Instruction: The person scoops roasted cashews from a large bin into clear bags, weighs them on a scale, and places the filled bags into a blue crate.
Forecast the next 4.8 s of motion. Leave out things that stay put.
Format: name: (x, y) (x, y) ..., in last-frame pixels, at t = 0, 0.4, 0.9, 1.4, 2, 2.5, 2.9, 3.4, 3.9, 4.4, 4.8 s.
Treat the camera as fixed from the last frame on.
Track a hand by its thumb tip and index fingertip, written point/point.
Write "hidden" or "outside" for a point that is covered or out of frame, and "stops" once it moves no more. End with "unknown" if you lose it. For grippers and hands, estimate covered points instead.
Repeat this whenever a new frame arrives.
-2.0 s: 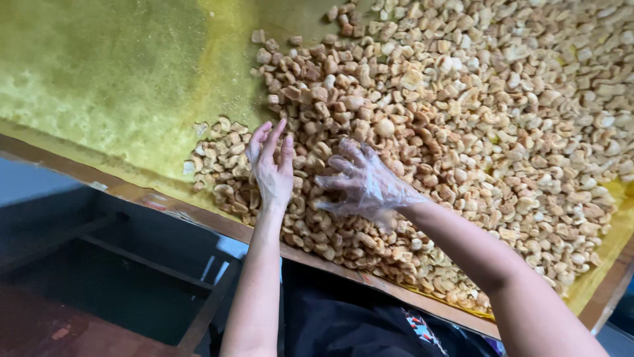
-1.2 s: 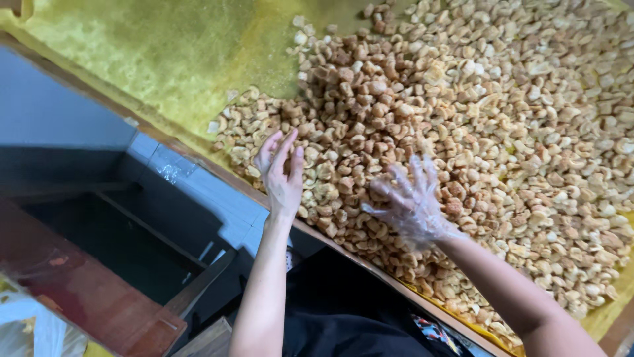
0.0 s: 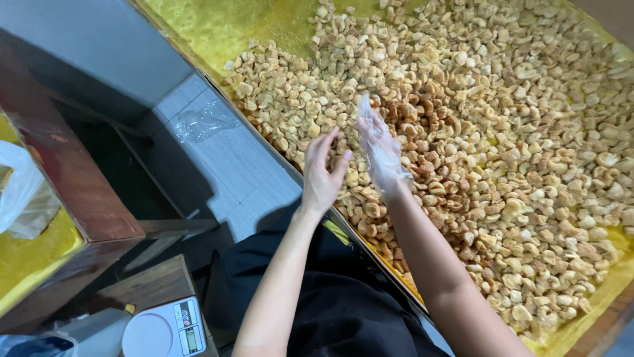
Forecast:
clear and silver stand-up pouch: hidden hidden hidden hidden hidden hidden hidden hidden (86, 339) (104, 328) (80, 354)
left hand: (347, 151)/(334, 127) (376, 166)/(372, 150) (383, 164)/(388, 153) (397, 149)/(400, 136) (329, 115)/(318, 98) (250, 171)/(236, 156) (151, 248)/(140, 236) (92, 335)/(86, 329) (80, 344)/(83, 355) (114, 324)/(115, 323) (90, 342)/(93, 342)
right hand: (358, 122)/(367, 99) (363, 109)/(371, 99) (345, 119)/(354, 85) (332, 148)/(336, 104) (351, 108)/(358, 85) (341, 111)/(337, 96) (210, 166)/(202, 154) (79, 309)/(74, 296) outside/(57, 347) (59, 352)/(61, 341) (47, 348)/(46, 340)

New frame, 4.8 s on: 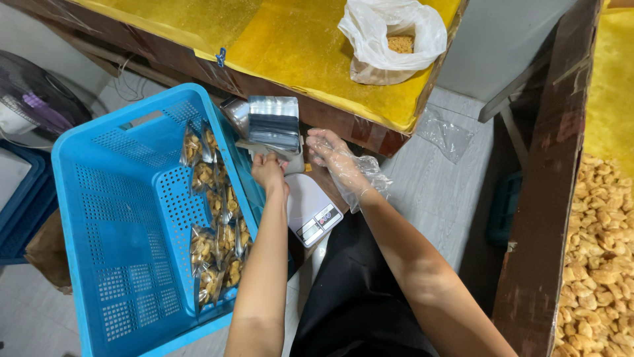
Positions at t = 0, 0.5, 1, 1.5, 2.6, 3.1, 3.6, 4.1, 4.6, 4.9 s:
clear and silver stand-up pouch: (262, 149) (261, 130) (390, 122) (615, 208) outside outside outside outside outside outside
left hand: (272, 151)/(271, 153) (280, 140)/(278, 141) (386, 144)/(387, 136) (589, 247)/(584, 240) (591, 350)/(603, 352) (591, 346)/(609, 356) (606, 341)/outside (617, 349)/outside (586, 249)/(587, 240) (604, 252)/(605, 250)
right hand: (310, 141)/(307, 134) (342, 136)/(337, 127) (445, 154)/(438, 137) (614, 266)/(606, 243) outside/(595, 350) outside/(606, 351) outside/(618, 352) outside outside outside

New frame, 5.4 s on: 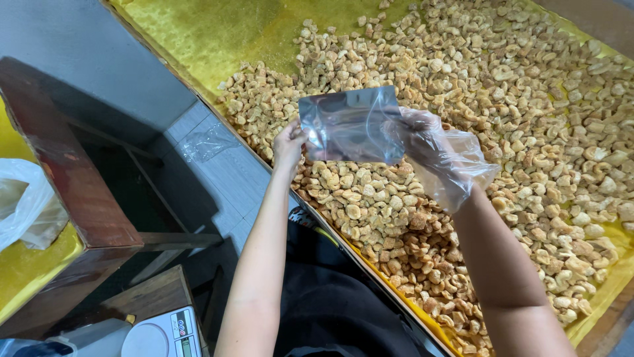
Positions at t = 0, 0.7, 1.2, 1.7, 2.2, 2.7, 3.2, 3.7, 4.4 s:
clear and silver stand-up pouch: (351, 126) (361, 124) (338, 122) (308, 123) (320, 130) (319, 132) (339, 134) (379, 144) (369, 137)
handful of roasted cashews: hidden hidden hidden hidden hidden (387, 159) (400, 149) (402, 92) hidden
left hand: (308, 128)/(308, 125) (304, 136)/(313, 140) (330, 127)/(337, 119) (289, 134)/(302, 99) (295, 139)/(311, 105) (297, 144)/(311, 108) (324, 147)/(329, 108) (376, 147)/(376, 119) (366, 142)/(357, 97)
right hand: (412, 139)/(393, 115) (443, 115)/(415, 99) (334, 135)/(332, 110) (364, 164)/(377, 128) (359, 189)/(365, 147) (361, 183)/(370, 144) (407, 145)/(409, 153) (442, 61)/(408, 58) (394, 60)/(376, 51)

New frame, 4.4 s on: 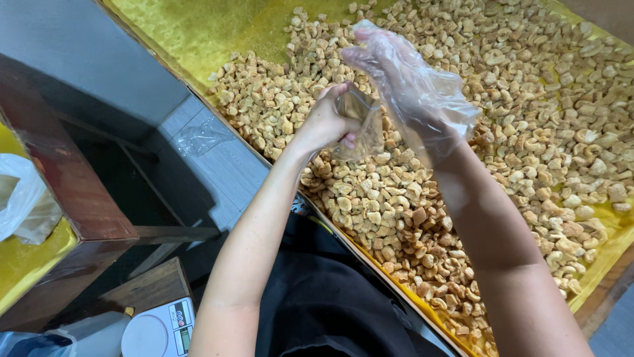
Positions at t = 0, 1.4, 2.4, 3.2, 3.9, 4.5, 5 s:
clear and silver stand-up pouch: (359, 124) (328, 128) (354, 130) (353, 129) (338, 127) (340, 130) (355, 128)
handful of roasted cashews: hidden hidden (364, 82) (352, 114) hidden hidden hidden
left hand: (355, 130)/(345, 84) (317, 132)/(309, 95) (346, 134)/(343, 98) (344, 138)/(342, 98) (324, 142)/(331, 108) (327, 139)/(331, 102) (344, 131)/(351, 104)
right hand: (379, 42)/(361, 34) (351, 207)/(356, 173) (362, 68)/(360, 52) (354, 43)/(354, 51) (404, 168)/(405, 143) (392, 132)/(391, 135) (376, 111)/(348, 81)

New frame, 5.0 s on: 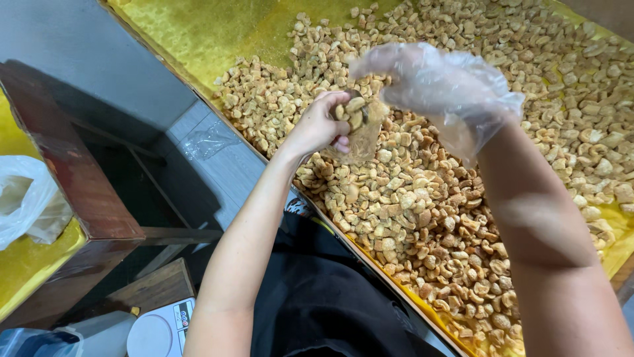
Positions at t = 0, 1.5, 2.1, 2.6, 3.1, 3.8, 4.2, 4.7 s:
clear and silver stand-up pouch: (359, 126) (330, 124) (344, 126) (314, 132) (166, 227) (119, 350) (124, 337) outside
left hand: (347, 128)/(354, 102) (313, 119)/(317, 89) (334, 122)/(342, 97) (295, 133)/(300, 101) (152, 241)/(146, 205) outside/(93, 351) (119, 349)/(100, 343) outside
right hand: (379, 107)/(350, 78) (371, 172)/(365, 177) (345, 115)/(329, 90) (317, 94)/(308, 87) (142, 188)/(135, 183) (116, 321)/(110, 318) (112, 327)/(107, 323) (123, 312)/(118, 311)

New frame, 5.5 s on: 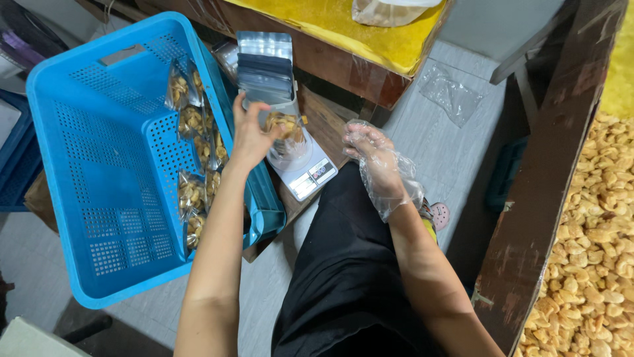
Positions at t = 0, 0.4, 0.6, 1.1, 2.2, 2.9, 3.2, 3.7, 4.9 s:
clear and silver stand-up pouch: (285, 136) (292, 136) (312, 120) (528, 122) outside (628, 270) (621, 266) (626, 269) (629, 274)
left hand: (281, 123)/(265, 106) (289, 136)/(284, 131) (292, 103)/(280, 104) (511, 72)/(484, 68) outside (625, 250)/outside (623, 250)/outside (622, 244)/outside (626, 255)/outside
right hand: (353, 138)/(350, 129) (376, 141)/(371, 134) (387, 148)/(382, 141) (507, 184)/(490, 169) (575, 314)/(565, 305) outside outside outside outside

